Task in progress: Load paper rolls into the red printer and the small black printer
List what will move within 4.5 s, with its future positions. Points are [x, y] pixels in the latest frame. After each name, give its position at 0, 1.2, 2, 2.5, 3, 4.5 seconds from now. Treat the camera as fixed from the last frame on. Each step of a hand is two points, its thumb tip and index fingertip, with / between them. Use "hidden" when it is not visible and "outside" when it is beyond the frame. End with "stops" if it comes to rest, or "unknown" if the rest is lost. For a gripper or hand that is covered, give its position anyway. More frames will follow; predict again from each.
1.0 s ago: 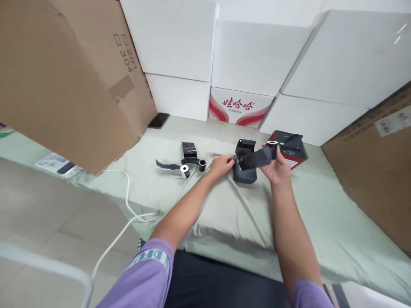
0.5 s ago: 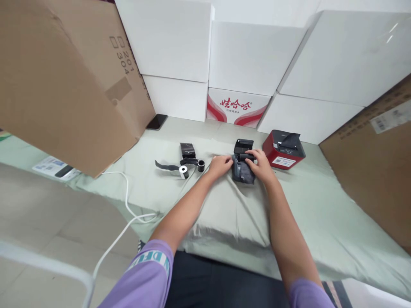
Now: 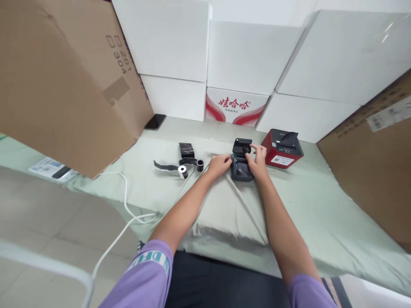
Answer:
small black printer: [241, 168] [243, 168] [269, 175] [299, 183] stops
red printer: [283, 149] [283, 149] [283, 149] [283, 149] [279, 142] [243, 164]
left hand: [230, 160]/[231, 164] [237, 160]/[231, 165] [230, 154]/[231, 166] [231, 160]/[231, 166] [232, 161]/[232, 166] [229, 159]/[229, 142]

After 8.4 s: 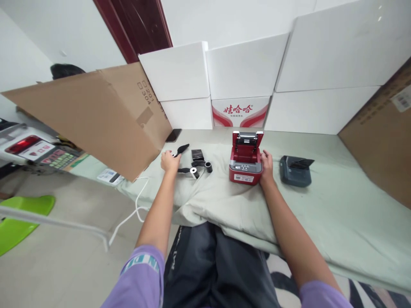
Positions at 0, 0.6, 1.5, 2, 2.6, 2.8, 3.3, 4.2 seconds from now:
black paper roll with white end: [194, 172] [192, 172] [243, 158] [244, 159] [244, 159] [244, 159] hidden hidden
left hand: [180, 155]/[173, 152] [196, 172]/[197, 169] [244, 158]/[240, 155] [246, 167]/[247, 166] [243, 175]/[245, 174] [247, 174]/[248, 173] [248, 174]/[249, 173] [234, 158]/[233, 150]
right hand: [262, 154]/[263, 150] [262, 154]/[262, 151] [261, 153]/[260, 151] [261, 152]/[261, 149] [263, 134]/[259, 140] [266, 133]/[261, 133] [259, 144]/[254, 145] [257, 156]/[260, 148]

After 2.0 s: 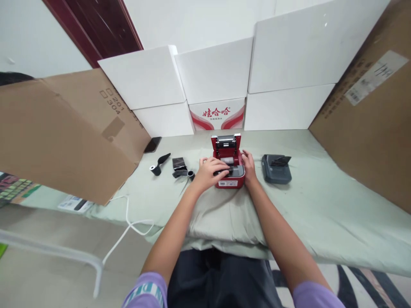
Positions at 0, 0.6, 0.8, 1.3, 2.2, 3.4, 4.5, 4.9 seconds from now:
small black printer: [276, 169] [276, 169] [276, 169] [276, 169] [276, 169] [276, 169] [225, 170] [221, 170]
red printer: [229, 168] [224, 167] [225, 166] [222, 164] [225, 167] [246, 145] [241, 146] [241, 146]
left hand: [228, 172]/[229, 170] [225, 181]/[228, 179] [230, 179]/[231, 178] [230, 179]/[232, 178] [215, 163]/[214, 154] [251, 158]/[235, 132] [214, 157]/[218, 160] [212, 156]/[216, 161]
right hand: [242, 154]/[242, 150] [241, 136]/[239, 141] [244, 134]/[240, 134] [238, 146]/[234, 147] [238, 158]/[241, 150] [251, 156]/[249, 145] [216, 180]/[236, 158] [211, 177]/[235, 159]

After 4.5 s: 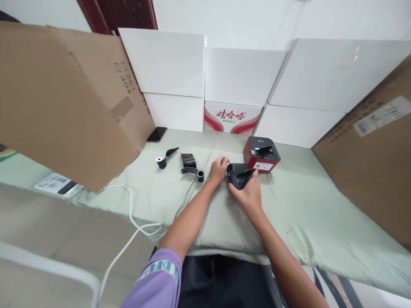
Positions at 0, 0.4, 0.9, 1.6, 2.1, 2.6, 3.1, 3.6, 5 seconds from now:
black paper roll with white end: hidden hidden hidden hidden hidden hidden [234, 167] [235, 166] [164, 168]
left hand: [226, 160]/[230, 164] [225, 159]/[226, 165] [223, 172]/[228, 166] [222, 173]/[227, 166] [222, 174]/[228, 166] [222, 174]/[228, 166] [224, 172]/[227, 158] [221, 166]/[223, 153] [221, 166]/[224, 154]
right hand: [229, 184]/[251, 166] [222, 180]/[249, 166] [255, 163]/[246, 160] [252, 165]/[245, 163] [251, 165]/[245, 163] [252, 166]/[247, 165] [246, 163]/[238, 160] [235, 171]/[235, 169] [165, 174]/[162, 164]

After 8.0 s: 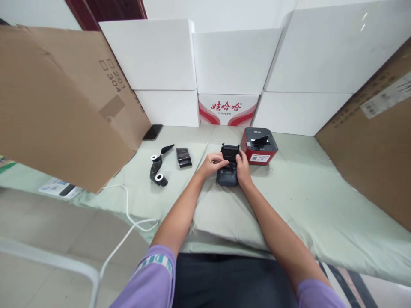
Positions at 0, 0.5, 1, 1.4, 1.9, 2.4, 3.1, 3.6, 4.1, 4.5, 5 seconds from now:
small black printer: [228, 171] [228, 171] [228, 172] [228, 171] [230, 171] [278, 183] [283, 182] stops
red printer: [259, 146] [259, 146] [259, 146] [259, 146] [259, 146] [259, 146] [248, 148] [226, 169] stops
left hand: [230, 162]/[225, 167] [224, 154]/[225, 156] [226, 166]/[230, 152] [227, 167]/[230, 152] [222, 156]/[225, 149] [225, 157]/[227, 152] [242, 142]/[242, 132] [214, 168]/[211, 154] [214, 169]/[211, 154] [220, 161]/[225, 160] [226, 167]/[229, 168]
right hand: [237, 154]/[236, 149] [236, 158]/[233, 157] [232, 164]/[231, 154] [236, 163]/[236, 156] [223, 180]/[240, 163] [273, 183]/[295, 170] [259, 132]/[254, 140] [242, 157]/[234, 161] [243, 147]/[238, 148] stops

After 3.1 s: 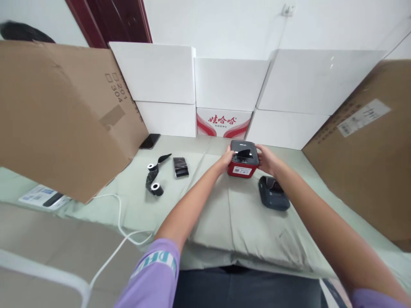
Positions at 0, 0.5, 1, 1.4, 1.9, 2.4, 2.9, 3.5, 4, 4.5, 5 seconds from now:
red printer: [243, 159] [223, 179] [224, 181] [223, 180] [223, 181] [221, 179] stops
black paper roll with white end: hidden hidden hidden [220, 173] [223, 175] [182, 160] [155, 170] [160, 177] stops
black paper roll with glossy tail: [180, 168] [180, 168] [180, 168] [180, 168] [180, 168] [180, 168] [180, 168] [182, 167] [184, 159] [204, 164] [222, 169]
left hand: [238, 154]/[237, 144] [211, 178]/[209, 164] [211, 179]/[208, 164] [217, 171]/[222, 170] [222, 177]/[225, 178] [185, 164]/[184, 154] [162, 171]/[153, 169] [182, 176]/[184, 170] [185, 159]/[182, 153] [204, 158]/[209, 154] [224, 168]/[228, 166]
right hand: [253, 145]/[249, 152] [238, 168]/[230, 171] [238, 158]/[234, 159] [237, 159]/[234, 160] [237, 158]/[232, 161] [236, 160]/[233, 161] [237, 158]/[234, 163] [236, 158]/[233, 163] [236, 159]/[234, 163] [236, 159]/[233, 163] [237, 158]/[232, 160]

